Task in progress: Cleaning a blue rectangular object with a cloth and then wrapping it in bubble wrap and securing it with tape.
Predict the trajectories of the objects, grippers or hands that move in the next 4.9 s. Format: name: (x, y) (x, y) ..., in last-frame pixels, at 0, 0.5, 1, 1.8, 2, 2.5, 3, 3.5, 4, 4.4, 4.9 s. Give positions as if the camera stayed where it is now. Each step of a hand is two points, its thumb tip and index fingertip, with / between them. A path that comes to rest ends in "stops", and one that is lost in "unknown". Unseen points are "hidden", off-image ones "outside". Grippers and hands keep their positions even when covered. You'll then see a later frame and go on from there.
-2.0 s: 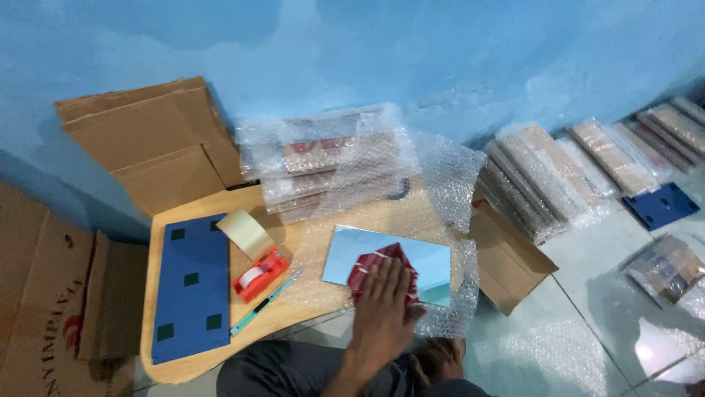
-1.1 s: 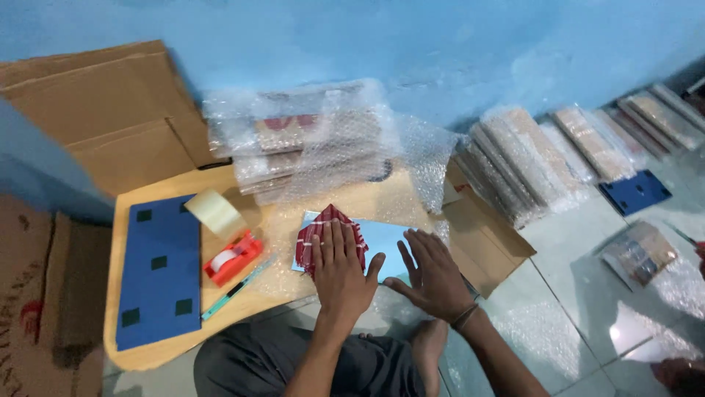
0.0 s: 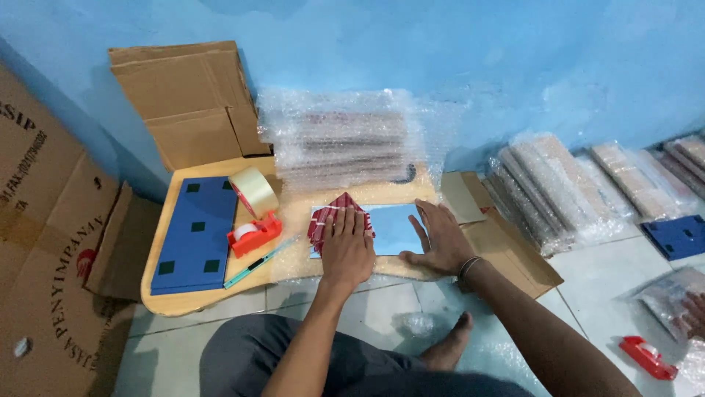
red checkered cloth: (340, 222) (371, 219) (317, 223) (354, 205) (375, 204) (402, 220) (417, 207) (431, 228) (321, 225) (390, 212) (339, 219)
left hand: (367, 230)/(360, 212) (396, 235)/(395, 215) (346, 233)/(340, 216) (377, 218)/(375, 204) (396, 217)/(394, 208) (414, 239)/(416, 231) (420, 204)/(420, 205) (437, 234)/(435, 235) (319, 234)/(321, 230) (393, 217)/(397, 212) (341, 225)/(344, 220)
right hand: (400, 256)/(416, 201) (395, 257)/(418, 200) (396, 262)/(415, 206) (430, 235)/(457, 204) (431, 235)/(437, 221) (441, 234)/(439, 225) (440, 236)/(438, 225) (441, 240)/(437, 225) (444, 236)/(444, 220) (441, 234)/(440, 227) (441, 233)/(439, 224)

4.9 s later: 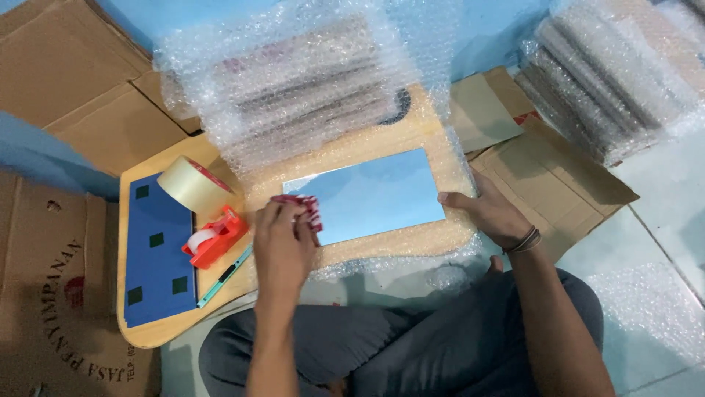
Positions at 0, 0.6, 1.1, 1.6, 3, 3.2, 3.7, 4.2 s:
red checkered cloth: (301, 215) (401, 194) (284, 200) (398, 181) (391, 191) (390, 207) (289, 231) (343, 190)
left hand: (305, 222)/(308, 213) (426, 211)/(432, 194) (314, 210)/(304, 193) (444, 204)/(430, 175) (436, 211)/(422, 182) (429, 227)/(421, 205) (333, 248)/(309, 224) (405, 195)/(363, 174)

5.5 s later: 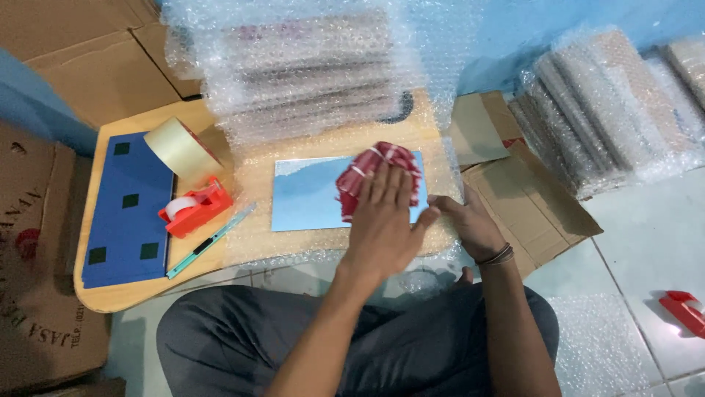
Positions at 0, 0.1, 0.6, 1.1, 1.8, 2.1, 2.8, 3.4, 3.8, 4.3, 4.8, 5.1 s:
red checkered cloth: (378, 179) (390, 189) (325, 205) (363, 179) (318, 196) (315, 168) (380, 208) (328, 167) (392, 195) (292, 185) (381, 186) (361, 207)
left hand: (440, 204)/(406, 176) (447, 231)/(418, 191) (362, 231)/(343, 205) (418, 183)/(375, 165) (351, 217)/(335, 193) (365, 183)/(333, 158) (419, 245)/(402, 206) (379, 180)/(344, 156) (429, 236)/(418, 192) (329, 203)/(309, 180) (432, 224)/(407, 180) (409, 240)/(381, 203)

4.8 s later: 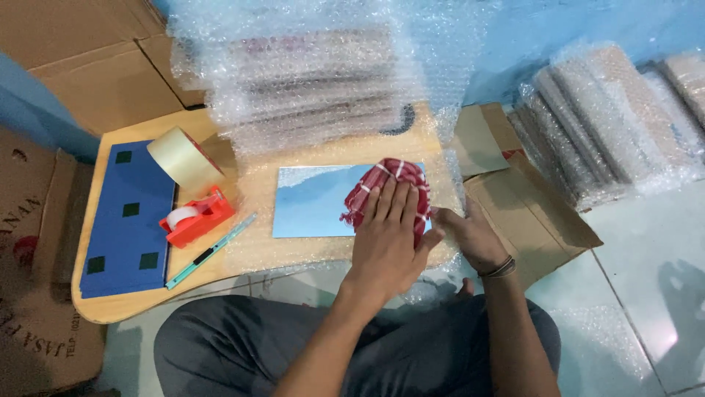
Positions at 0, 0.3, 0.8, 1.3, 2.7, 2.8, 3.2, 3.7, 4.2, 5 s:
red checkered cloth: (387, 195) (368, 216) (301, 190) (396, 207) (401, 200) (394, 208) (305, 210) (331, 179) (381, 220) (325, 179)
left hand: (437, 233)/(412, 190) (415, 250)/(386, 212) (360, 193)/(318, 176) (457, 245)/(421, 203) (457, 239)/(427, 199) (443, 248)/(417, 207) (339, 230)/(324, 204) (391, 189)/(352, 165) (428, 256)/(402, 213) (385, 190)/(345, 164)

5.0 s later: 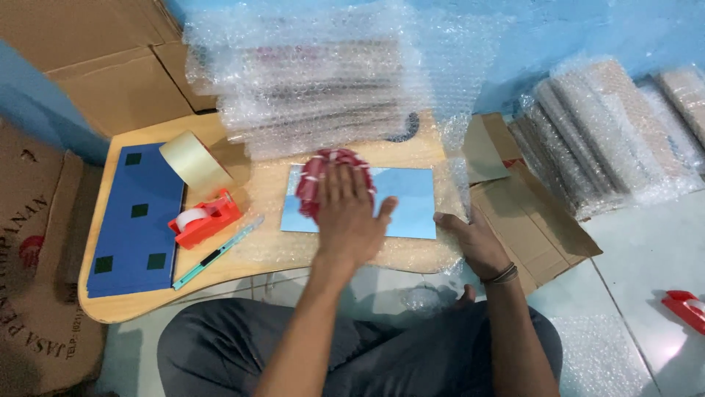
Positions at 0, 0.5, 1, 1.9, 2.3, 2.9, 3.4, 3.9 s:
red checkered cloth: (335, 184) (377, 217) (295, 198) (354, 223) (292, 203) (395, 210) (314, 204) (390, 193)
left hand: (394, 196)/(354, 170) (420, 254)/(398, 217) (356, 206)/(314, 187) (393, 260)/(375, 221) (340, 217)/(311, 196) (456, 252)/(422, 208) (355, 222)/(333, 197) (450, 221)/(414, 187)

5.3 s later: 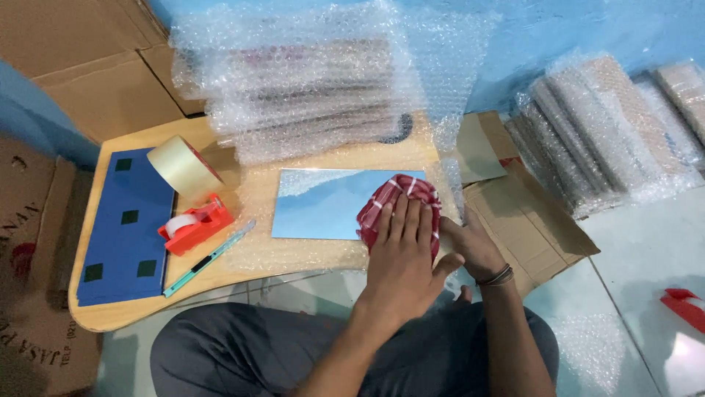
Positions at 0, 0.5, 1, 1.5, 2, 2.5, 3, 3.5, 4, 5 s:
red checkered cloth: (399, 212) (327, 219) (349, 191) (361, 223) (320, 185) (386, 213) (294, 206) (365, 196) (331, 216) (377, 244)
left hand: (466, 257)/(426, 210) (364, 239)/(345, 209) (415, 207)/(372, 180) (410, 261)/(383, 221) (375, 198)/(340, 175) (427, 255)/(412, 214) (336, 226)/(315, 199) (426, 219)/(389, 188) (372, 245)/(355, 213) (392, 300)/(405, 249)

